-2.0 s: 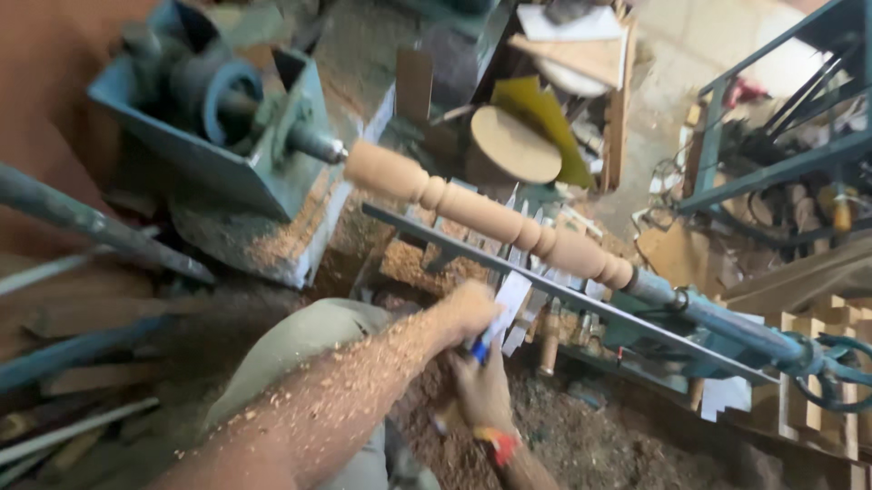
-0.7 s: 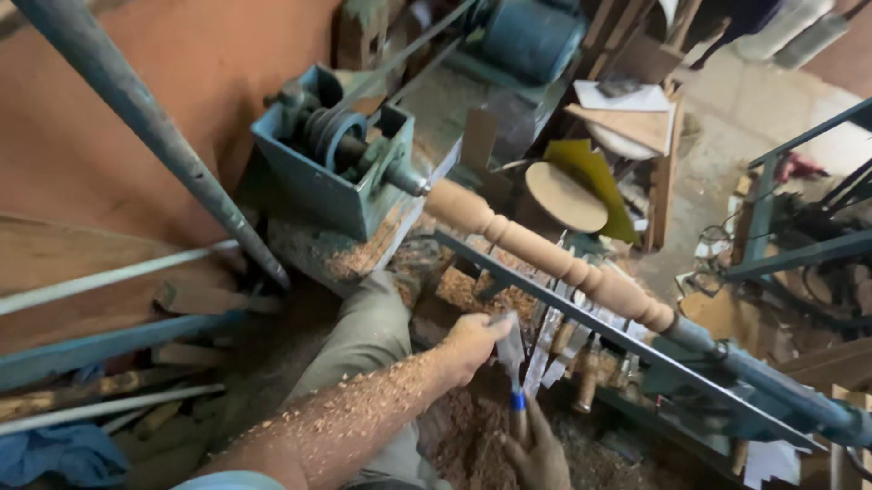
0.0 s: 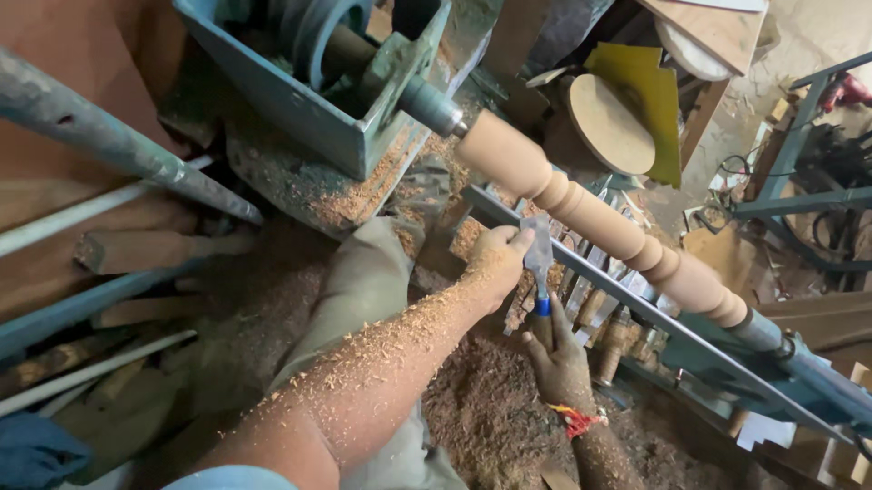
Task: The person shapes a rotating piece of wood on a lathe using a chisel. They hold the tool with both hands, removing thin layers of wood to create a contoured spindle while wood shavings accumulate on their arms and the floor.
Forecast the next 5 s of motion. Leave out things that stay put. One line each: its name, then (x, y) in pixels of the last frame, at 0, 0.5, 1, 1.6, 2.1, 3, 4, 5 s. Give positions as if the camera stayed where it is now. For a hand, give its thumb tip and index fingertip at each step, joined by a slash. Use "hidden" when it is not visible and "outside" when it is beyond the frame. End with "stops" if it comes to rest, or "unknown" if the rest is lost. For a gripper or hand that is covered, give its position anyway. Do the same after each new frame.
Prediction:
wide flat chisel with blue collar and wooden handle: (542, 302) (535, 297) (509, 293) (516, 296) (534, 295) (526, 295) (493, 287) (448, 248)
left hand: (529, 232)/(532, 245) (522, 229)/(522, 242) (506, 221)/(507, 232) (509, 224)/(506, 241) (516, 226)/(516, 238) (516, 223)/(513, 237) (509, 218)/(506, 238) (501, 229)/(481, 234)
right hand: (525, 337)/(556, 295) (523, 328)/(550, 288) (491, 322)/(522, 282) (498, 323)/(527, 281) (521, 320)/(543, 284) (512, 320)/(537, 283) (467, 308)/(502, 276) (465, 154)/(468, 137)

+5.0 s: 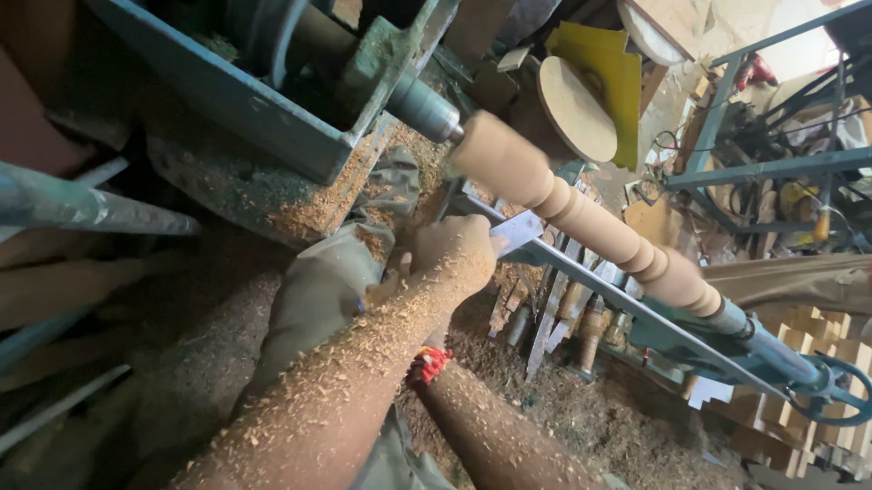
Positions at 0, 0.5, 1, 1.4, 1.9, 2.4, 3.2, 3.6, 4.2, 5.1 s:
wide flat chisel with blue collar and wooden handle: (443, 261) (438, 262) (464, 276) (473, 303) (507, 323) (507, 315) (458, 295) (444, 264) (464, 280) (507, 311)
left hand: (501, 242)/(478, 245) (498, 238)/(472, 246) (499, 241)/(477, 246) (506, 254)/(483, 261) (501, 270)/(493, 282) (504, 258)/(492, 272) (498, 243)/(479, 253) (494, 234)/(467, 236) (501, 244)/(478, 250) (508, 260)/(486, 270)
right hand: (461, 157)/(466, 137) (460, 157)/(471, 152) (427, 233)/(453, 215) (437, 318)/(467, 298) (494, 348)/(517, 300) (489, 338)/(514, 294) (421, 308)/(468, 279) (399, 259)/(446, 235) (421, 287)/(463, 259) (490, 345)/(518, 297)

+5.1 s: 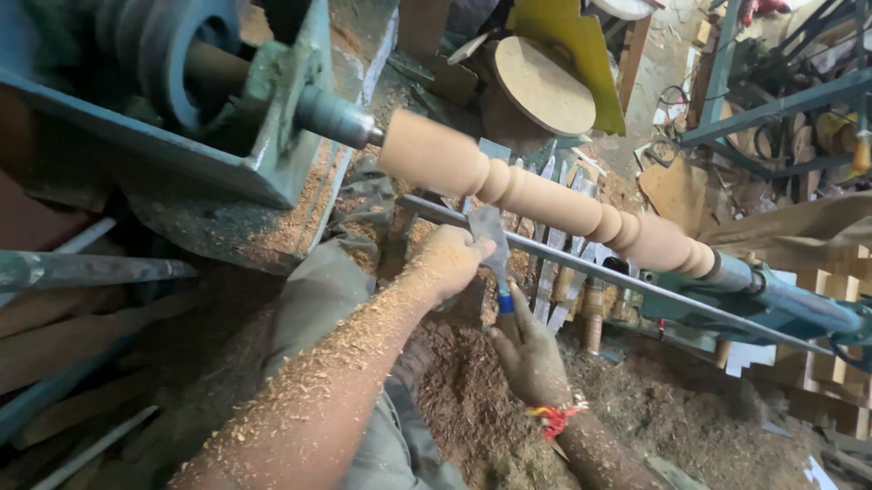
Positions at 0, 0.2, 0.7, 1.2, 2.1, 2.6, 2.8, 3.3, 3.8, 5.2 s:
wide flat chisel with blue collar and wooden handle: (504, 298) (487, 302) (446, 293) (414, 269) (426, 277) (480, 332) (472, 334) (507, 381) (587, 291) (588, 292)
left hand: (492, 247)/(476, 262) (483, 246)/(465, 263) (470, 235)/(457, 252) (467, 227)/(453, 237) (467, 240)/(447, 252) (495, 279)/(478, 283) (497, 280)/(481, 286) (494, 313)/(474, 312) (491, 318)/(468, 317) (491, 327)/(463, 323)
right hand: (493, 335)/(515, 282) (471, 335)/(500, 287) (419, 323)/(463, 283) (404, 163)/(404, 162) (407, 173)/(410, 148) (456, 358)/(493, 308) (443, 358)/(483, 309) (495, 402)/(514, 368) (568, 305)/(585, 296) (543, 330)/(564, 307)

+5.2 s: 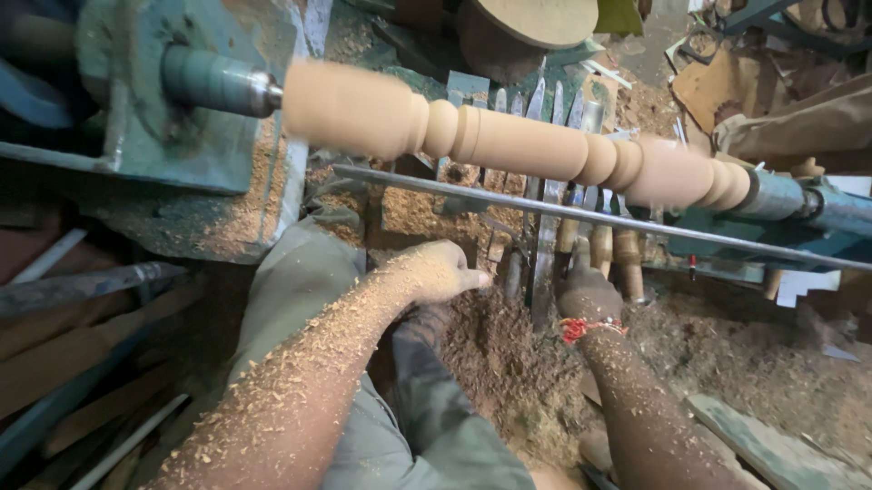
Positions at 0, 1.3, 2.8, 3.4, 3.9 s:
pointed flat steel turning chisel: (571, 218) (492, 281) (490, 260) (486, 260) (483, 261)
left hand: (487, 283)/(461, 281) (475, 215)/(496, 228) (466, 191)/(485, 211) stops
right hand: (561, 274)/(584, 245) (494, 337)/(485, 330) (482, 321)/(473, 312) (477, 322)/(471, 320) (469, 322)/(462, 313)

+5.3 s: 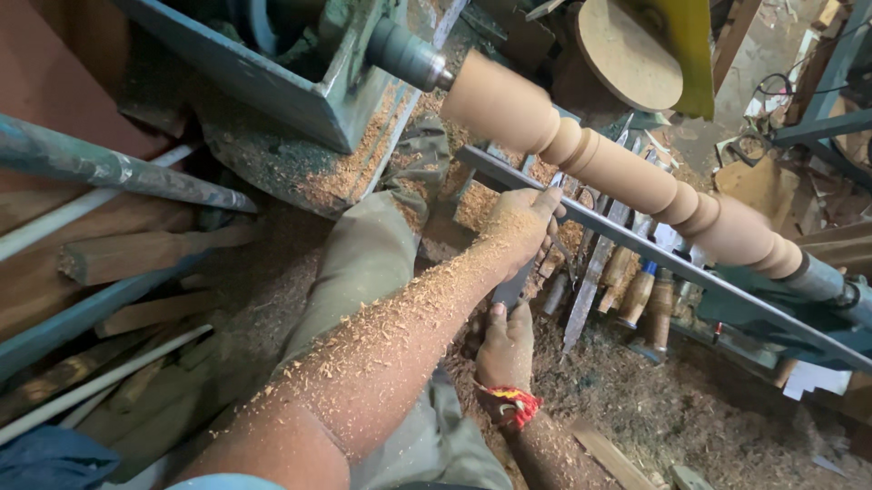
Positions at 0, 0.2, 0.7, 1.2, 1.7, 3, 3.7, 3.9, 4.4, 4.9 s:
pointed flat steel turning chisel: (518, 269) (516, 270) (513, 268) (511, 266) (512, 267) (504, 256) (510, 263) (512, 262) (508, 263) (518, 268)
right hand: (497, 304)/(489, 303) (495, 304)/(487, 304) (490, 303)/(484, 301) (489, 298)/(481, 298) (487, 297)/(481, 300) (474, 287)/(472, 279) (480, 294)/(476, 291) (485, 295)/(479, 294) (481, 290)/(476, 289) (496, 300)/(490, 300)

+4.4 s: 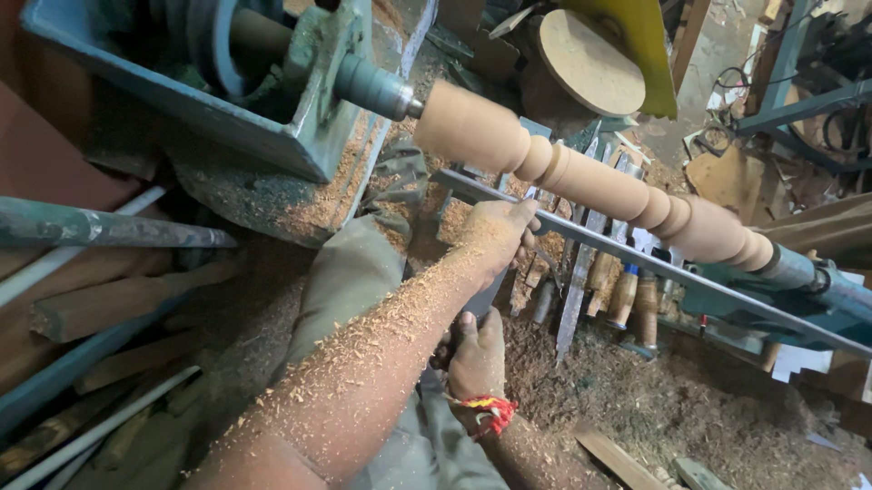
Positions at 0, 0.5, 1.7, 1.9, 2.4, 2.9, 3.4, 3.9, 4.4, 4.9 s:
pointed flat steel turning chisel: (489, 282) (500, 286) (497, 285) (495, 283) (497, 285) (549, 276) (550, 268) stops
left hand: (531, 205)/(535, 230) (528, 199)/(534, 225) (530, 201)/(534, 231) (527, 202)/(531, 230) (533, 202)/(538, 232) (543, 216)/(548, 243) (545, 209)/(541, 244) (546, 209)/(543, 244) (543, 210)/(539, 239) (543, 208)/(533, 234)
right hand: (465, 312)/(460, 310) (481, 320)/(475, 320) (477, 317)/(476, 316) (474, 317)/(472, 317) (474, 318)/(472, 315) (552, 318)/(542, 316) (558, 311)/(547, 300) (560, 308)/(548, 308) stops

